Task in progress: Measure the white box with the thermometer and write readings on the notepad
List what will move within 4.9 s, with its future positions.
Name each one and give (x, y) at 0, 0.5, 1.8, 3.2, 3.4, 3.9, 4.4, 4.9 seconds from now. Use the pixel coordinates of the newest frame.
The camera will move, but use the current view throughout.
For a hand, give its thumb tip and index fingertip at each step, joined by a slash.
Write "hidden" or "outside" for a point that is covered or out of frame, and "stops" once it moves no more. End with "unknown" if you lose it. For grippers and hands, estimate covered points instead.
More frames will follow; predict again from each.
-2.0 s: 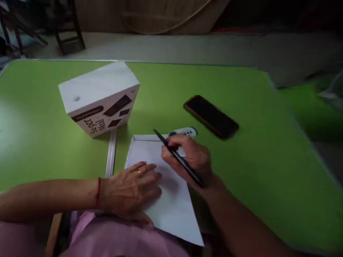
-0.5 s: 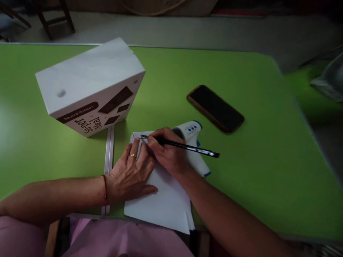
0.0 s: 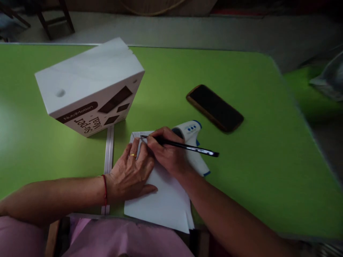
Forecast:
black pen: (181, 145) (182, 144) (183, 144) (186, 142) (187, 142) (186, 142) (186, 144) (162, 149)
right hand: (149, 136)/(151, 141) (152, 135)/(153, 140) (153, 135)/(154, 140) (155, 134)/(155, 139) (156, 134)/(156, 139) (155, 134)/(156, 139) (154, 135)/(154, 140) (166, 138)/(152, 131)

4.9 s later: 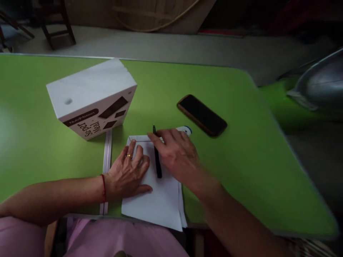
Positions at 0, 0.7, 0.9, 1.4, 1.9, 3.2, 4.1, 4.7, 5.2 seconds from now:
white Super Meal box: (93, 100) (93, 100) (88, 102) (141, 151) (134, 151) (131, 152) (134, 151) (135, 150) (92, 99)
black pen: (157, 152) (159, 143) (159, 143) (159, 143) (159, 143) hidden hidden hidden (161, 172)
white and blue infrared thermometer: (185, 132) (185, 132) (185, 132) (185, 132) (180, 147) (174, 177) (191, 152) (182, 137) (183, 148)
left hand: (152, 190)/(145, 157) (90, 168)/(70, 167) (88, 144)/(77, 126) (123, 170)/(121, 151) (120, 179)/(118, 143) (119, 177)/(115, 139) (118, 176)/(114, 139) (117, 176)/(111, 140) unknown
right hand: (160, 141)/(148, 136) (155, 162)/(153, 150) (154, 165)/(152, 151) (162, 170)/(154, 159) (171, 154)/(179, 147) (164, 174)/(149, 163) (179, 152)/(177, 149) (175, 148)/(169, 145) (169, 158)/(163, 161)

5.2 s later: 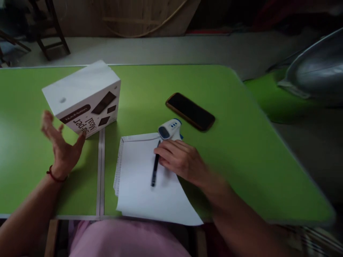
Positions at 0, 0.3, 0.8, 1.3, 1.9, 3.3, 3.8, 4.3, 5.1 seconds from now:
black pen: (156, 164) (172, 173) (187, 142) (172, 146) (165, 148) stops
right hand: (162, 150)/(157, 154) (160, 157)/(157, 161) (145, 137)/(139, 130) (140, 142)/(141, 141) (137, 142)/(136, 144) stops

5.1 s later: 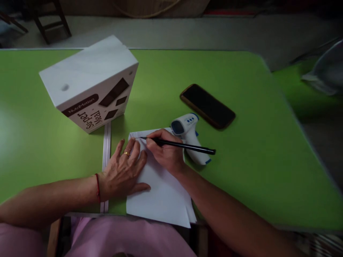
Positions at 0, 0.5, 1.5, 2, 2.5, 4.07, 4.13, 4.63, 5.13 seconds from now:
white Super Meal box: (91, 84) (91, 84) (91, 84) (91, 84) (91, 84) (149, 125) (151, 129) (145, 130) (142, 133)
black pen: (177, 144) (182, 143) (182, 143) (181, 142) (174, 156) (165, 169) stops
white and blue infrared thermometer: (190, 136) (190, 136) (190, 136) (190, 136) (190, 136) (190, 136) (190, 136) (187, 127) (205, 168)
left hand: (150, 188)/(144, 151) (150, 189)/(144, 152) (150, 189)/(144, 152) (151, 189)/(144, 152) (150, 189)/(143, 153) (132, 148)/(126, 133) (132, 151)/(126, 134) (132, 158)/(126, 132) (126, 161)/(121, 129)
right hand: (149, 138)/(148, 141) (151, 136)/(151, 139) (152, 137)/(151, 139) (151, 137)/(150, 140) (163, 138)/(152, 134) (166, 150)/(159, 142) (169, 150)/(159, 144) (174, 135)/(186, 132) (184, 170)/(170, 165)

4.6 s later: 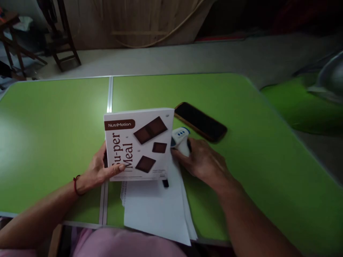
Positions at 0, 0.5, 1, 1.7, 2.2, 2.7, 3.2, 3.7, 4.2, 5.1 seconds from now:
white Super Meal box: (138, 145) (137, 147) (138, 147) (138, 147) (136, 147) (133, 147) (131, 146) (95, 113) (101, 107) (101, 107)
black pen: (165, 182) (165, 182) hidden hidden hidden hidden hidden (160, 162) (165, 167) (178, 146)
white and blue infrared thermometer: (182, 142) (180, 174) (165, 170) (162, 170) (160, 171) (175, 152) (183, 141) (178, 150) stops
left hand: (127, 168)/(124, 146) (124, 170)/(120, 144) (124, 170)/(120, 143) (125, 170)/(120, 143) (123, 170)/(119, 145) (121, 176)/(117, 149) (119, 176)/(119, 153) (101, 142)/(94, 132) (153, 225)/(147, 172) (156, 227)/(154, 172)
right hand: (171, 149)/(183, 146) (165, 177)/(158, 174) (152, 176)/(151, 178) (151, 177)/(151, 182) (147, 181)/(148, 181) unknown

